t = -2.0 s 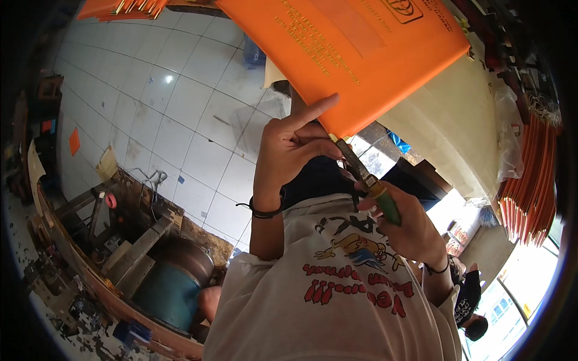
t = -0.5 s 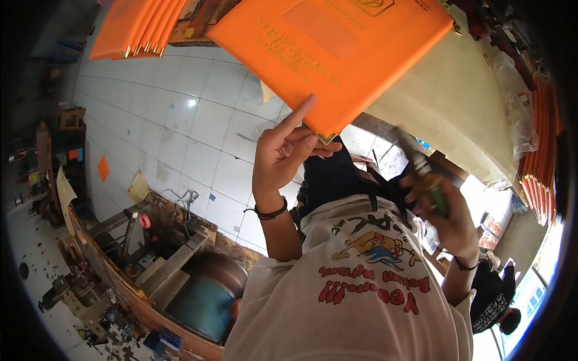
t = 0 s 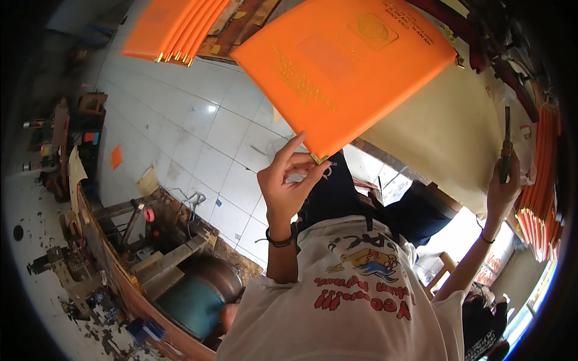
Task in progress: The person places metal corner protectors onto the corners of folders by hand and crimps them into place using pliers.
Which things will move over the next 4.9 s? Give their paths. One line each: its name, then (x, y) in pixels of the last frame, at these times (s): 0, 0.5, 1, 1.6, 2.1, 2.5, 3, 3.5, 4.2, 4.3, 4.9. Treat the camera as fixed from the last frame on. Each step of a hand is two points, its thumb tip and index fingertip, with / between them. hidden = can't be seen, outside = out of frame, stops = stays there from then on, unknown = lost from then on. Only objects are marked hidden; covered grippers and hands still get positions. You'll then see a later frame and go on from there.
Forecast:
orange folder with gold lettering: (339, 65) (346, 56) (346, 56) (346, 56) (346, 56) (346, 56) (346, 56) (346, 56) (346, 56) (346, 56) (350, 52)
left hand: (325, 164)/(305, 130) (313, 163)/(296, 146) (333, 184)/(312, 161) (332, 183)/(313, 159) (329, 177)/(313, 163) (330, 176)/(314, 163) (331, 175)/(314, 163) (340, 179)/(311, 153) (336, 179)/(312, 155) (333, 171)/(306, 148) (327, 157)/(292, 124)

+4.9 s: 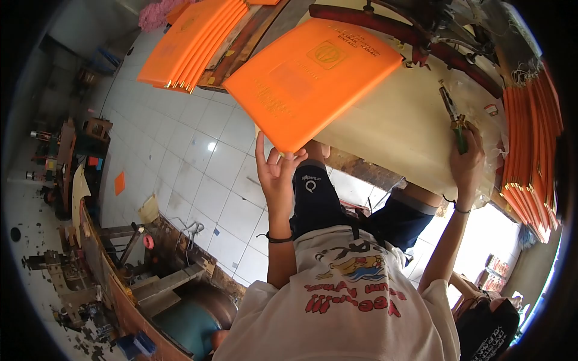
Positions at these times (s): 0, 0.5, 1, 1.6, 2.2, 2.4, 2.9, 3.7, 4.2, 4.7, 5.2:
orange folder with gold lettering: (309, 74) (303, 73) (289, 81) (302, 98) (308, 99) (320, 98) (330, 93) (348, 86) (356, 88) (364, 89) (370, 89)
left hand: (290, 151)/(265, 132) (246, 144)/(260, 140) (242, 137)/(252, 125) (253, 149)/(255, 138) (277, 145)/(290, 138) (287, 143)/(301, 139) (309, 130)/(316, 124) (327, 125)/(343, 131) (403, 177)/(407, 155) (395, 151)/(413, 107) (399, 145)/(415, 107)
right hand: (459, 139)/(461, 131) (458, 138)/(463, 131) (457, 138)/(462, 131) (458, 137)/(463, 130) (448, 132)/(461, 127) (448, 132)/(461, 127) (448, 131)/(461, 127) (451, 128)/(465, 122) (451, 138)/(462, 136) (420, 154)/(430, 146) (463, 163)/(452, 139)

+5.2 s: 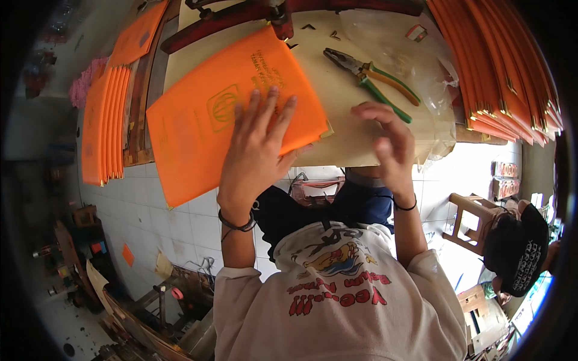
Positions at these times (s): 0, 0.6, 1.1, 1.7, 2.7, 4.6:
left hand: (299, 146)/(293, 97) (302, 145)/(289, 97) (289, 137)/(305, 93) (291, 138)/(306, 93) (307, 147)/(311, 109) (409, 226)/(398, 210)
right hand: (376, 147)/(358, 111) (471, 159)/(408, 93) (343, 143)/(346, 133) (335, 140)/(339, 133) (332, 142)/(338, 128) (447, 230)/(410, 242)

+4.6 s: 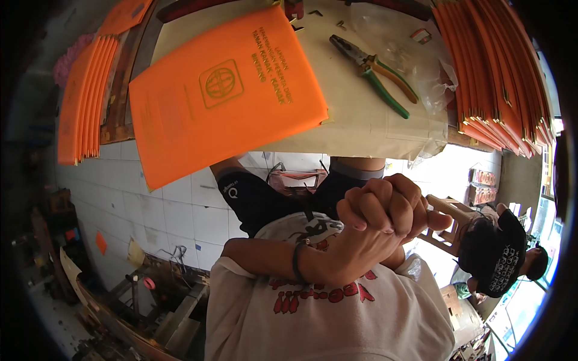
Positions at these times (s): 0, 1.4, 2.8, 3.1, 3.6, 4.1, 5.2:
left hand: (412, 216)/(402, 200) (424, 236)/(425, 206) (383, 238)/(359, 234) (377, 232)/(357, 232) (385, 237)/(357, 233) (389, 239)/(358, 233) (378, 232)/(358, 237)
right hand: (449, 222)/(413, 233) (464, 213)/(423, 184) (385, 220)/(381, 196) (381, 222)/(379, 192) (379, 224)/(381, 196) stops

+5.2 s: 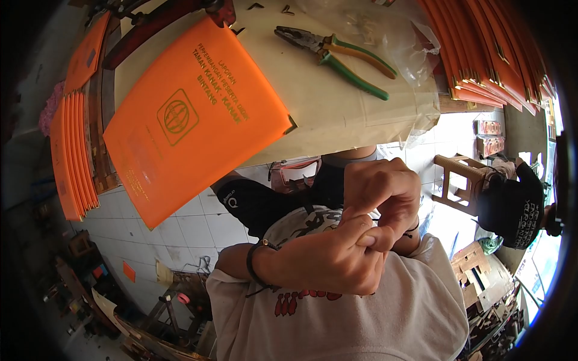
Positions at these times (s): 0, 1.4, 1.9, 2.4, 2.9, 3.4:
pliers with green and yellow handles: (325, 47) (325, 47) (325, 47) (325, 46) (334, 56) (361, 146)
left hand: (364, 244)/(342, 253) (363, 236)/(345, 244) (357, 208)/(342, 197) (289, 138)/(284, 101) (285, 133)/(283, 111) (282, 135)/(283, 115)
right hand: (352, 247)/(353, 214) (350, 236)/(355, 213) (388, 157)/(396, 144) (342, 91)/(357, 62) (349, 93)/(360, 73) (379, 191)/(352, 180)

